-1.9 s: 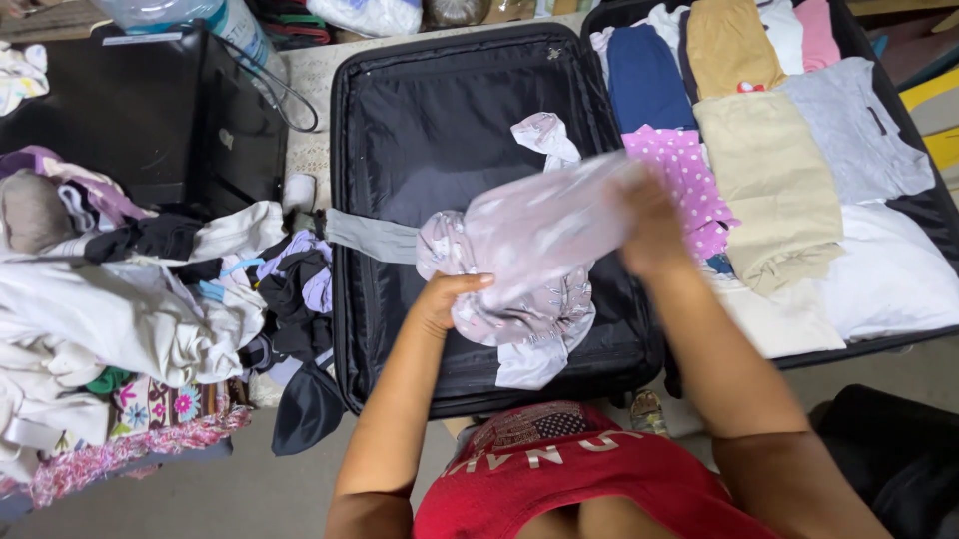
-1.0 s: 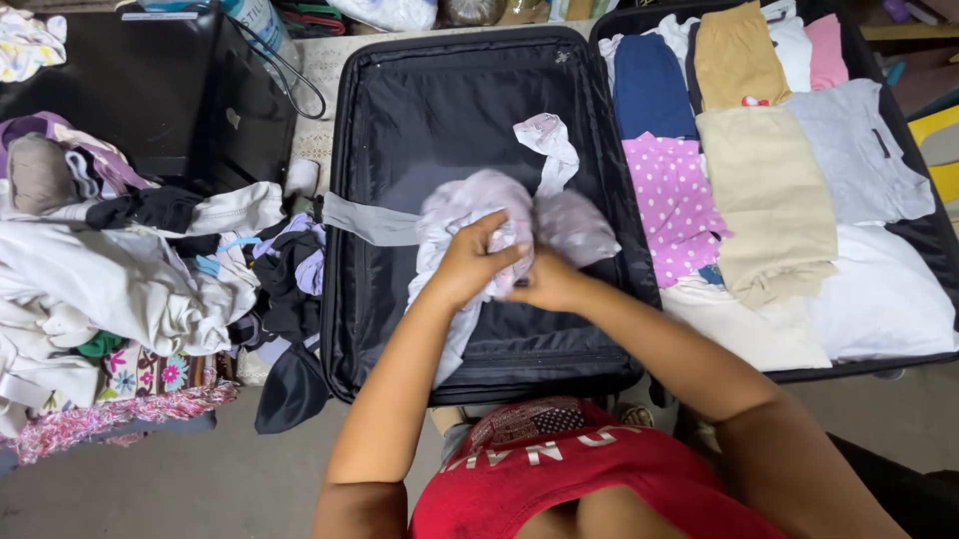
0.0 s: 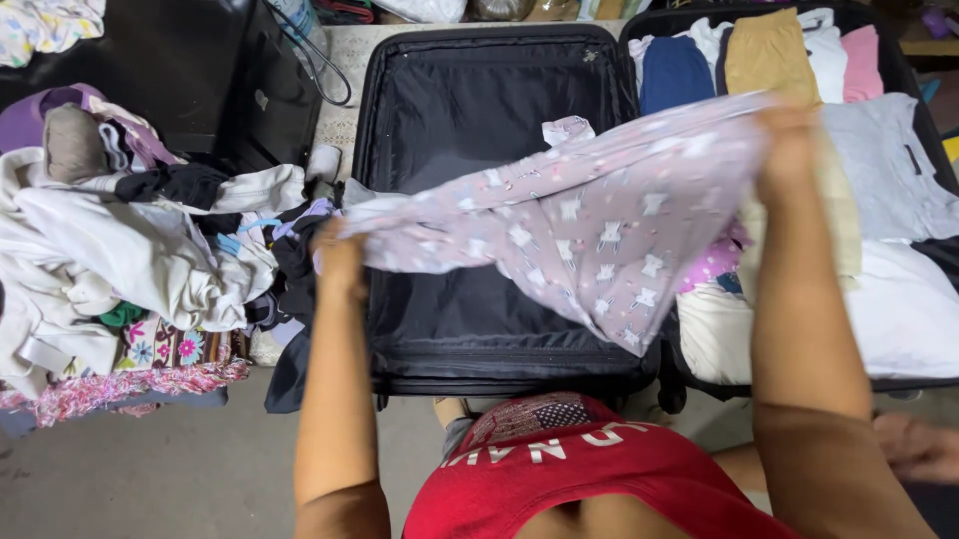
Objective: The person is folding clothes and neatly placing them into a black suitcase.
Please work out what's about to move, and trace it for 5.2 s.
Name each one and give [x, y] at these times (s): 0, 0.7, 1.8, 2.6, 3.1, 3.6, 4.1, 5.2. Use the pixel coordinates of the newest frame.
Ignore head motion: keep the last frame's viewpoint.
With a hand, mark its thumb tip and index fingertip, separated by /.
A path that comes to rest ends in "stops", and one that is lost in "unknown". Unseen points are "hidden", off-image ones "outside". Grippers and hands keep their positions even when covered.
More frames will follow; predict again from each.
pink bunny-print pajama pants: [577, 217] [543, 269] [577, 281] [588, 271] [606, 245] [600, 254] [575, 266] [551, 276]
left hand: [363, 233]/[360, 214] [473, 255]/[440, 208] [538, 256]/[544, 229] [566, 226]/[568, 232] [564, 248]/[568, 225] [578, 292]/[579, 264] [540, 305]/[546, 272] [477, 258]/[514, 231]
right hand: [757, 130]/[757, 119] [524, 210]/[515, 203] [575, 253]/[561, 208] [556, 258]/[547, 240] [581, 237]/[579, 215] [604, 241]/[597, 221] [585, 213]/[574, 215] [595, 226]/[581, 219]

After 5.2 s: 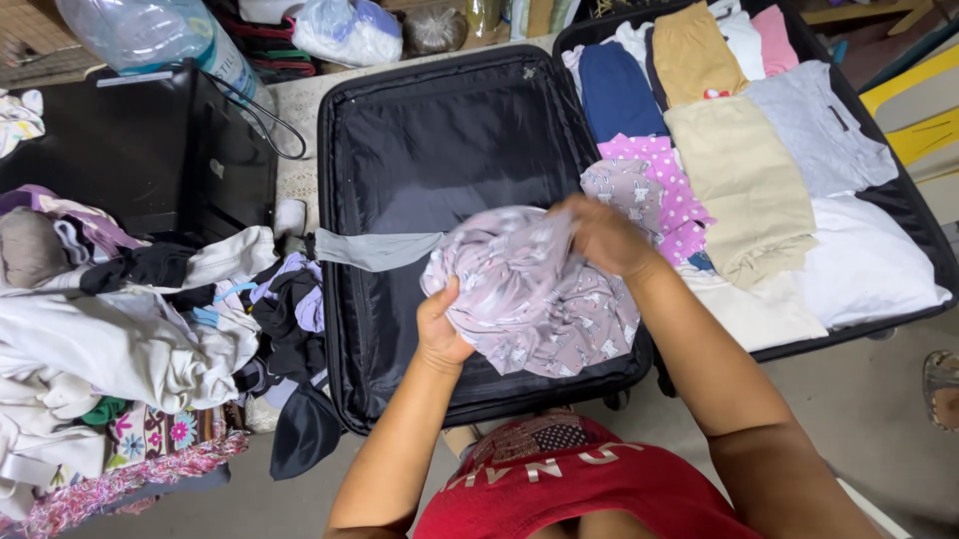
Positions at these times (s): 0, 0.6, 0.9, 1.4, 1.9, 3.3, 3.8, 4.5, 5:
pink bunny-print pajama pants: [532, 287] [537, 303] [542, 297] [565, 292] [593, 280] [523, 303] [535, 289] [574, 275] [586, 285]
left hand: [457, 285]/[488, 251] [479, 295]/[490, 247] [503, 294]/[512, 252] [566, 321]/[571, 272] [604, 335]/[604, 272] [504, 281]/[515, 269] [512, 247]/[534, 241] [557, 264]/[566, 248] [600, 295]/[609, 249]
right hand: [565, 232]/[550, 228] [548, 264]/[542, 251] [588, 233]/[587, 218] [562, 275]/[556, 258] [611, 255]/[589, 237] [547, 270]/[550, 255] [540, 292]/[549, 246] [643, 219]/[635, 200] [605, 231]/[605, 231]

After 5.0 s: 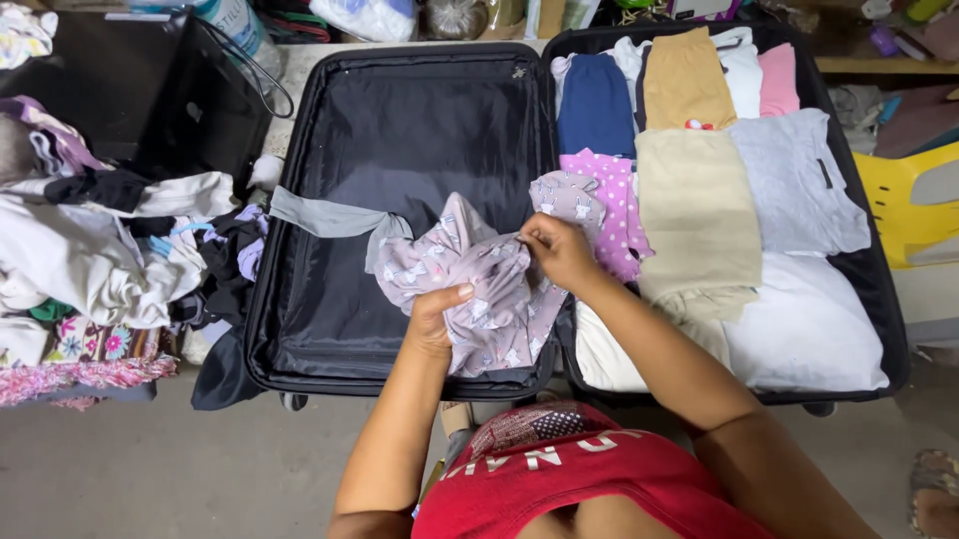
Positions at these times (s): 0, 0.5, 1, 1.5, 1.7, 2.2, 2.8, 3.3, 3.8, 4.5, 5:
pink bunny-print pajama pants: [479, 281] [493, 280] [488, 278] [454, 243] [466, 252] [478, 245] [514, 235] [536, 248] [449, 195] [474, 201] [465, 175]
left hand: [466, 290]/[495, 250] [479, 287]/[501, 262] [488, 296]/[511, 266] [307, 250]/[311, 229] [257, 263]/[224, 229] [519, 321]/[537, 281] [459, 299]/[466, 278] [506, 344]/[509, 335] [311, 146]/[289, 124] [312, 176]/[301, 163] [279, 157]/[278, 136]
right hand: [523, 235]/[523, 235] [548, 203]/[541, 204] [541, 218]/[532, 219] [745, 99]/[733, 93] [831, 91]/[828, 82] [509, 222]/[517, 203] [592, 135]/[589, 120] [566, 231]/[557, 221] [525, 204]/[519, 185] [587, 134]/[613, 103] [604, 80]/[619, 54]

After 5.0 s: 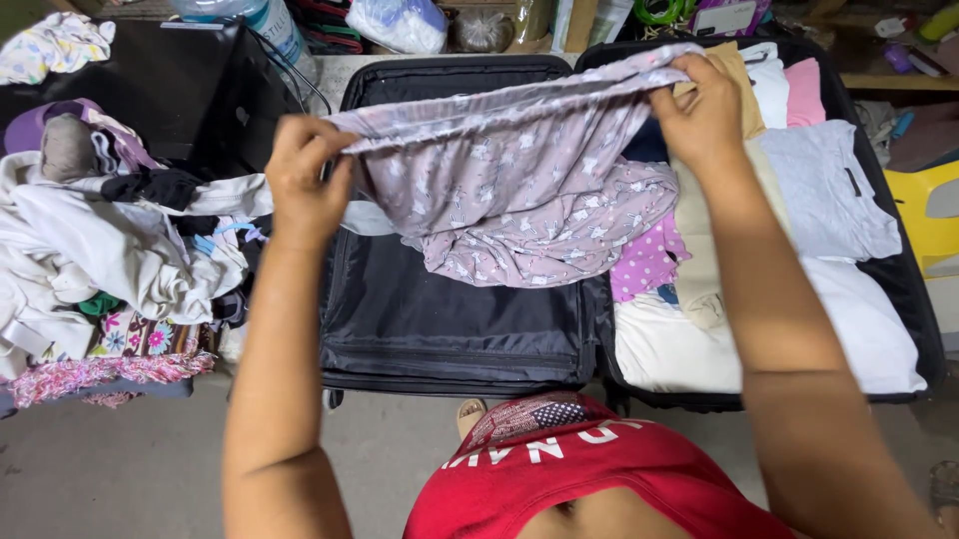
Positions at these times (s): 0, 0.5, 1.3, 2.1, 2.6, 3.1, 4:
pink bunny-print pajama pants: [517, 180] [541, 211] [452, 191] [359, 219] [435, 133] [498, 196] [468, 126]
left hand: [348, 161]/[351, 140] [468, 241]/[502, 219] [316, 127]/[304, 101] [198, 150]/[200, 110] [230, 157]/[202, 115] [413, 181]/[449, 159] [406, 100]/[454, 103]
right hand: [649, 92]/[664, 66] [549, 172]/[550, 116] [514, 244]/[510, 229] [461, 295]/[427, 281] [645, 94]/[652, 63] [609, 145]/[616, 116] [630, 93]/[540, 88]

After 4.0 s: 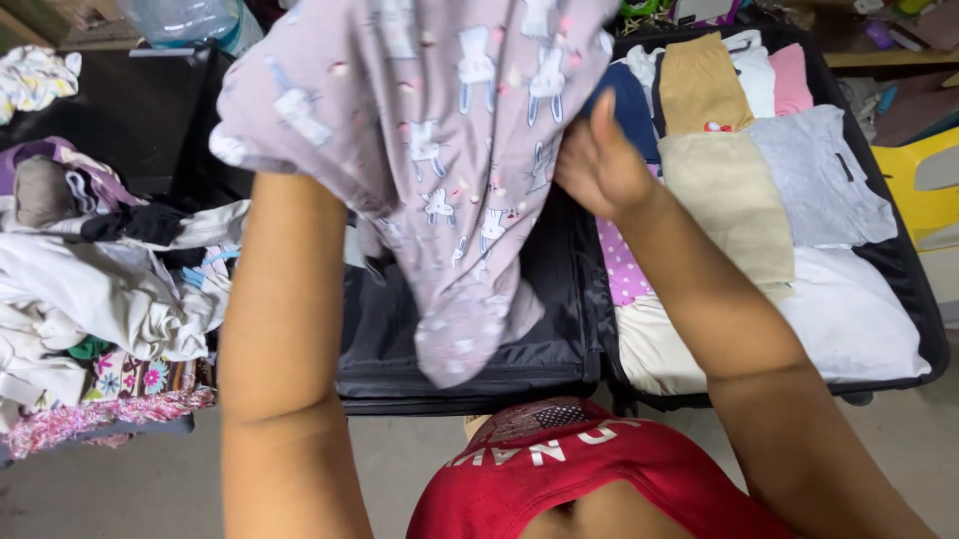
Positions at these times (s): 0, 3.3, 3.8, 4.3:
pink bunny-print pajama pants: [442, 142] [461, 138] [477, 144] [484, 200]
left hand: [375, 119]/[425, 118] [335, 21]/[326, 19] [260, 10]/[251, 44] [367, 73]/[354, 59]

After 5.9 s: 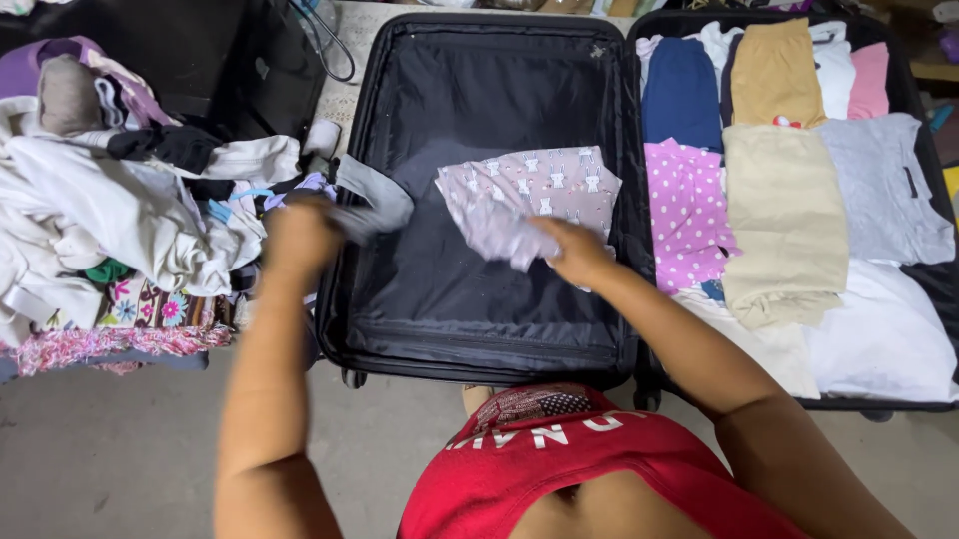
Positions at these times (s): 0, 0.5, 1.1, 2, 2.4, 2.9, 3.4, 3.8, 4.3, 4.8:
pink bunny-print pajama pants: [527, 202] [533, 194] [590, 201] [559, 219] [533, 219] [531, 253] [531, 252] [530, 252] [521, 250] [523, 259]
gray sock: [375, 202] [311, 188] [321, 193] [303, 194] stops
left hand: [317, 224]/[319, 207] [264, 209]/[236, 150] [271, 159]/[281, 172] [550, 230]/[514, 189] [455, 212]/[450, 183] [380, 235]/[358, 205] [489, 243]/[487, 234] [499, 256]/[498, 250] [439, 227]/[410, 204] [463, 221]/[458, 201]
right hand: [546, 259]/[528, 218] [546, 216]/[546, 192] [615, 219]/[612, 190] [569, 194]/[553, 191] [642, 158]/[611, 161] [689, 224]/[692, 211] [650, 260]/[666, 239] [562, 260]/[571, 235] [511, 233]/[535, 206] [613, 201]/[605, 185]

